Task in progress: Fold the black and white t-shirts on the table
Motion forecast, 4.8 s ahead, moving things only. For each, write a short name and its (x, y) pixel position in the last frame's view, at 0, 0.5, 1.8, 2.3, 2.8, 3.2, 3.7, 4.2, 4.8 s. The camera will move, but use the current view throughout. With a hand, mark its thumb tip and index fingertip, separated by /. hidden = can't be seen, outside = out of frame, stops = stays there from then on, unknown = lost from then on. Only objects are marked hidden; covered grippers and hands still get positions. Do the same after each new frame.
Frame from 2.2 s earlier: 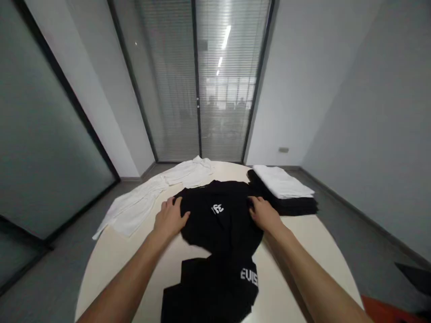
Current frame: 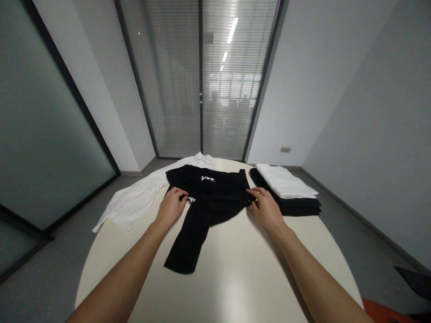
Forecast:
black t-shirt with white LIFE print: (209, 202) (211, 203) (213, 204) (213, 204) (216, 204) (218, 206) (222, 218) (220, 226) (212, 227)
left hand: (187, 196)/(188, 196) (202, 206)/(203, 201) (213, 238)/(211, 238) (214, 225)/(229, 213) (217, 217)/(217, 214) (219, 223)/(219, 213) (232, 244)/(237, 243) (195, 210)/(195, 209) (173, 199)/(171, 200)
right hand: (255, 200)/(247, 192) (243, 207)/(236, 194) (235, 221)/(228, 218) (237, 214)/(236, 208) (230, 212)/(239, 213) (245, 198)/(246, 199) (257, 196)/(258, 222) (250, 234)/(249, 223) (240, 257)/(238, 244)

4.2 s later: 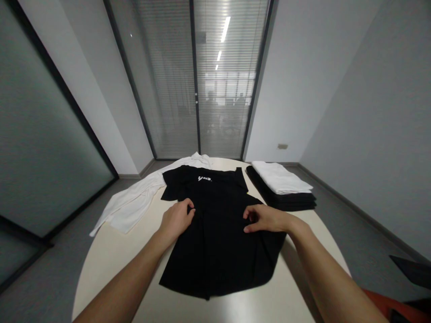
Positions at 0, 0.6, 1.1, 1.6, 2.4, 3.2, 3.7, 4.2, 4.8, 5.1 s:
black t-shirt with white LIFE print: (217, 224) (208, 225) (210, 226) (217, 226) (214, 222) (209, 231) (208, 234) (211, 238) (219, 256) (215, 246)
left hand: (192, 210)/(192, 209) (170, 199)/(168, 201) (178, 197)/(180, 196) (205, 219)/(213, 215) (216, 283)/(219, 263) outside/(223, 318) outside/(254, 304) outside (235, 240)/(235, 231) (182, 198)/(178, 193)
right hand: (246, 230)/(245, 220) (236, 253)/(234, 241) (240, 241)/(257, 250) (250, 237)/(255, 239) (251, 243)/(258, 242) (238, 213)/(238, 211) (244, 206)/(246, 207) (248, 211)/(259, 221) (248, 198)/(251, 200) (247, 191)/(250, 188)

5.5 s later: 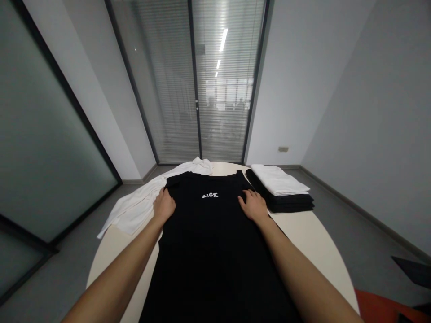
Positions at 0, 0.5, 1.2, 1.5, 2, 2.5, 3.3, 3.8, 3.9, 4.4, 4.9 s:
black t-shirt with white LIFE print: (213, 247) (214, 247) (213, 253) (214, 252) (214, 249) (213, 253) (214, 242) (214, 237) stops
left hand: (170, 198)/(168, 189) (181, 193)/(169, 188) (177, 194)/(175, 187) (187, 200)/(180, 194) (190, 195)/(185, 190) (182, 197)/(179, 193) (185, 199)/(182, 188) (185, 199)/(182, 190) (185, 199)/(182, 190) (183, 197)/(173, 188) (183, 197)/(175, 189)
right hand: (240, 197)/(244, 191) (237, 198)/(243, 192) (242, 202)/(246, 197) (242, 206)/(244, 197) (232, 203)/(238, 195) (233, 207)/(238, 199) (237, 181)/(235, 179) (231, 181)/(233, 180) (235, 174)/(238, 175) (231, 181)/(234, 178) (224, 173)/(227, 178)

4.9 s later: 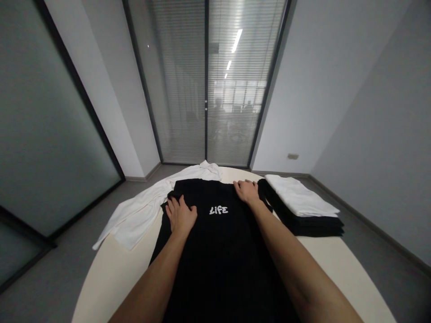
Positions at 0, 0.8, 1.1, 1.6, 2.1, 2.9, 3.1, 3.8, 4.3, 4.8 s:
left hand: (190, 207)/(181, 197) (191, 207)/(181, 197) (191, 207)/(181, 197) (190, 205)/(177, 193) (183, 201)/(170, 191) (171, 199)/(170, 192) (177, 199)/(171, 192) (158, 193)/(151, 191) (183, 190)/(182, 191) (175, 217)/(178, 207)
right hand: (235, 182)/(237, 187) (232, 189)/(231, 187) (231, 188)/(229, 185) (230, 183)/(234, 177) (230, 189)/(233, 182) (225, 198)/(230, 192) stops

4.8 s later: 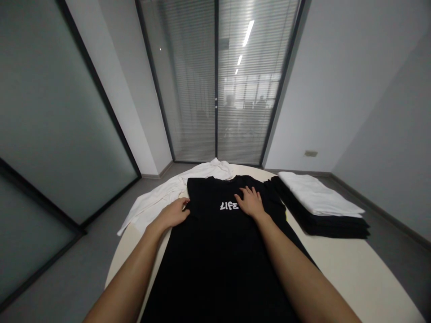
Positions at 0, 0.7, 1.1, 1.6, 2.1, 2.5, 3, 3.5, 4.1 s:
black t-shirt with white LIFE print: (225, 253) (224, 252) (223, 252) (223, 250) (222, 243) (223, 245) (224, 248) (225, 252) (224, 253)
left hand: (187, 211)/(190, 202) (173, 212)/(179, 210) (177, 210)/(181, 213) (180, 207)/(180, 209) stops

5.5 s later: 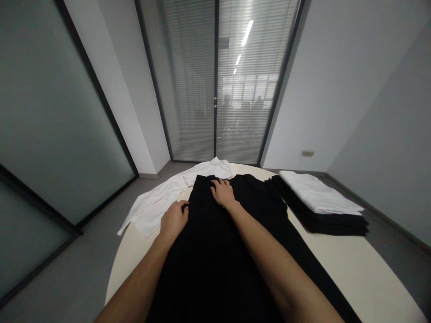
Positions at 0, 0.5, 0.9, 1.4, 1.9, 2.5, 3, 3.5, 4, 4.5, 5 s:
black t-shirt with white LIFE print: (228, 251) (227, 247) (227, 250) (232, 251) (243, 250) (243, 248) (244, 244) (245, 244) (247, 257) (253, 264) (256, 260)
left hand: (186, 208)/(188, 204) (186, 207)/(187, 203) (187, 205)/(186, 200) (204, 213)/(197, 210) (217, 227)/(220, 224) (217, 231)/(226, 224) (218, 234)/(229, 222) (219, 234)/(229, 218) (219, 242)/(226, 244) (219, 236)/(230, 236) (223, 228)/(226, 229)
right hand: (212, 188)/(212, 182) (212, 184)/(210, 177) (212, 184)/(211, 179) (197, 191)/(204, 187) (214, 190)/(214, 183) (216, 183)/(215, 183) (213, 173)/(214, 177) (217, 175)/(220, 167) (235, 197)/(233, 195) outside outside

